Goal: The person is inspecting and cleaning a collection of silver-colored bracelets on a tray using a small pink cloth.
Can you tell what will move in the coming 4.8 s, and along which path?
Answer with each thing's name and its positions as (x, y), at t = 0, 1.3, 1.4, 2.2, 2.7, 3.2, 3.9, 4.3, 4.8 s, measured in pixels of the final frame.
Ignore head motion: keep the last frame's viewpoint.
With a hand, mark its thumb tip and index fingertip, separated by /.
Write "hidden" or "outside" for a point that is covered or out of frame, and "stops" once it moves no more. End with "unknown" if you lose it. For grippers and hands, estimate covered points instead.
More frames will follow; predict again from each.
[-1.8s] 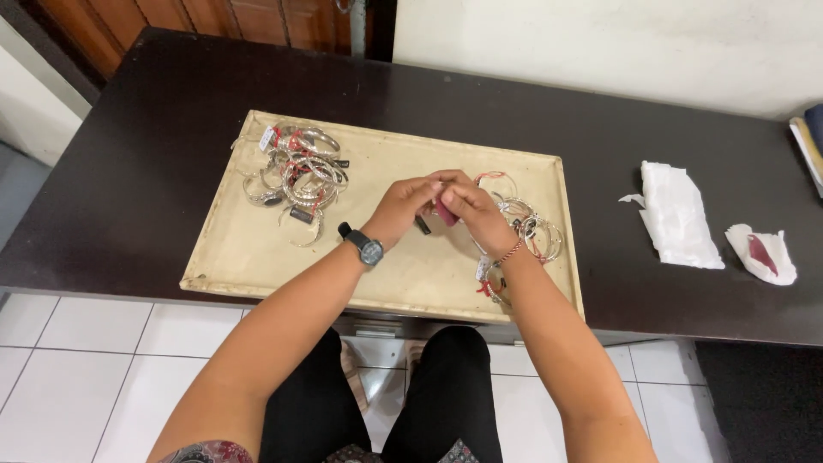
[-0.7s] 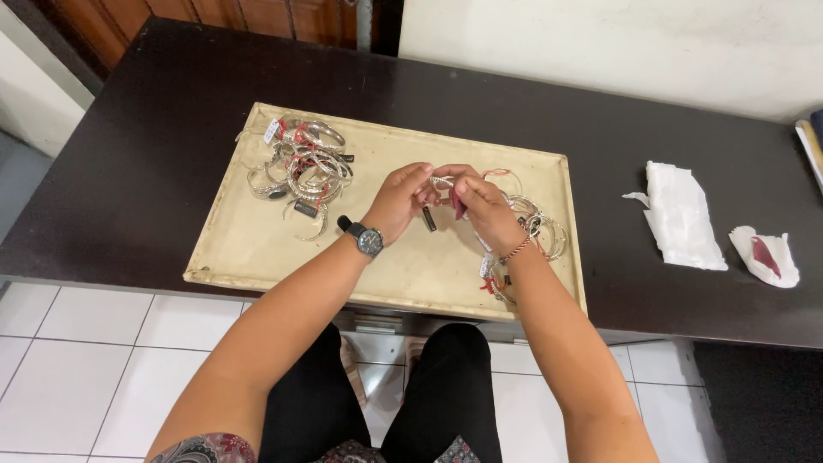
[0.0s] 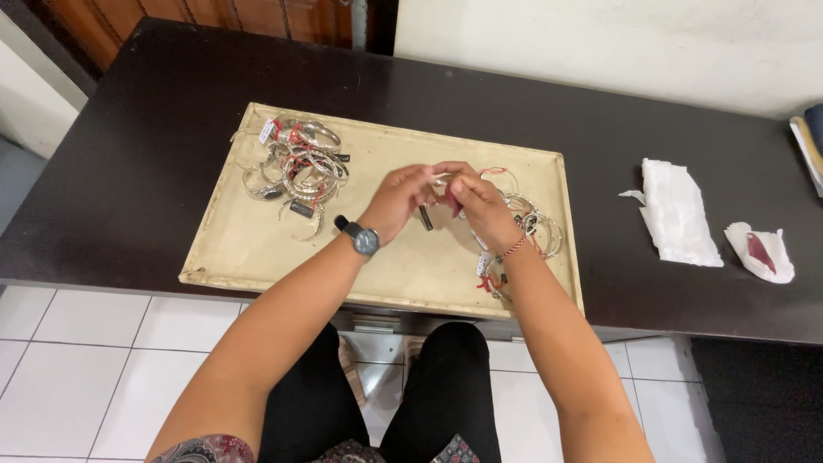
left hand: (431, 170)/(441, 171) (425, 167)/(434, 170) (424, 166)/(431, 169) (422, 161)/(419, 179) (426, 165)/(434, 171) (426, 165)/(432, 176) (435, 177)/(441, 185) stops

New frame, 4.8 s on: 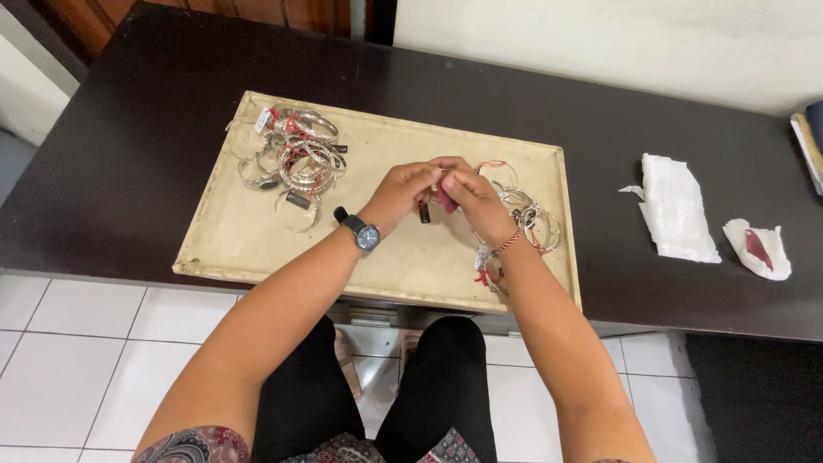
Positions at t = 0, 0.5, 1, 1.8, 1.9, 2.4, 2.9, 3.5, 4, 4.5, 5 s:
left hand: (441, 172)/(445, 181) (433, 166)/(440, 177) (424, 157)/(429, 162) (431, 160)/(441, 168) (425, 154)/(430, 165) (426, 152)/(431, 163) (432, 161)/(439, 180) (440, 170)/(443, 185) (435, 148)/(438, 163) (424, 155)/(429, 177) (438, 169)/(444, 178)

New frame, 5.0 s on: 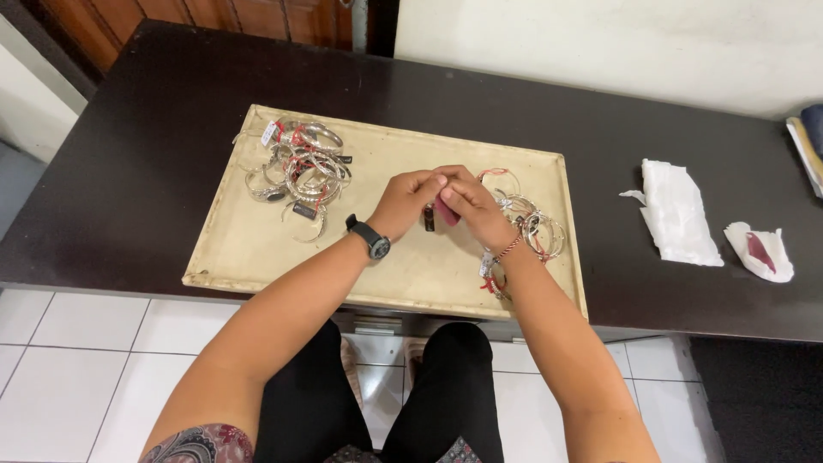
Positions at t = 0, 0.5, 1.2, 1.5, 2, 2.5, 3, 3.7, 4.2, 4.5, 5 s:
left hand: (440, 179)/(446, 188) (437, 171)/(443, 179) (434, 179)/(441, 185) (432, 173)/(440, 175) (437, 180)/(444, 188) (431, 170)/(439, 172) (424, 157)/(430, 172) (439, 180)/(445, 187) (429, 171)/(436, 187) (430, 166)/(436, 181) (426, 169)/(430, 185)

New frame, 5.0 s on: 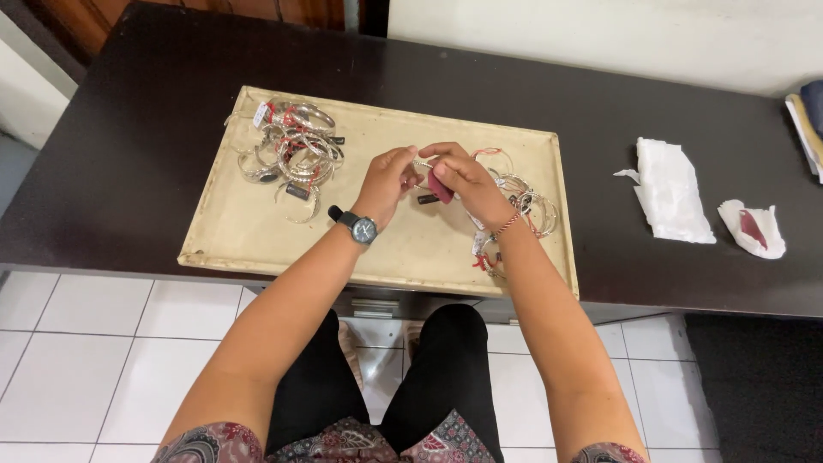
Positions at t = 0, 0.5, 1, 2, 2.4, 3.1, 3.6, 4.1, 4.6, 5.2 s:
left hand: (414, 148)/(419, 164) (410, 152)/(422, 161) (417, 150)/(423, 163) (428, 145)/(434, 156) (424, 142)/(432, 155) (422, 137)/(428, 145) (425, 147)/(429, 157) (432, 154)/(438, 162) (420, 144)/(430, 149) (433, 150)/(436, 159)

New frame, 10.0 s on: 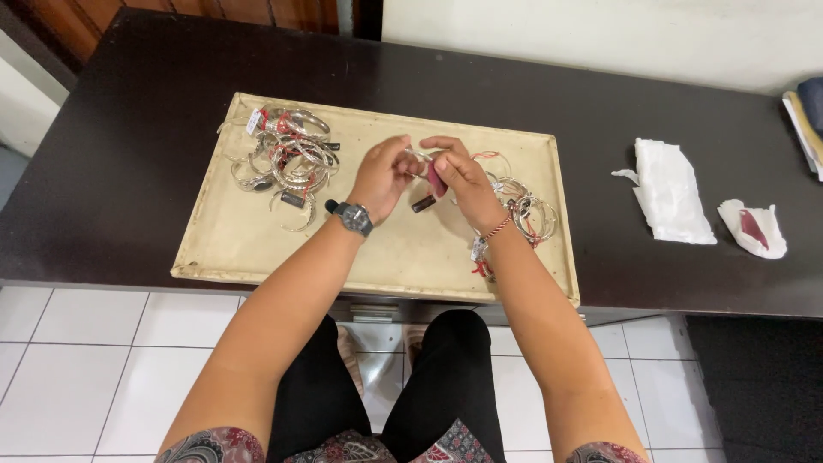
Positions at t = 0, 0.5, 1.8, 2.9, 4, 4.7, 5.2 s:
silver bracelet with black tag: (419, 163) (416, 167) (418, 167) (421, 171) (420, 182) (422, 175) (432, 184)
left hand: (409, 139)/(410, 151) (409, 134)/(416, 158) (415, 143)/(419, 159) (422, 152)/(422, 172) (416, 148)/(415, 180) (418, 146)/(413, 171) (431, 162)/(432, 176)

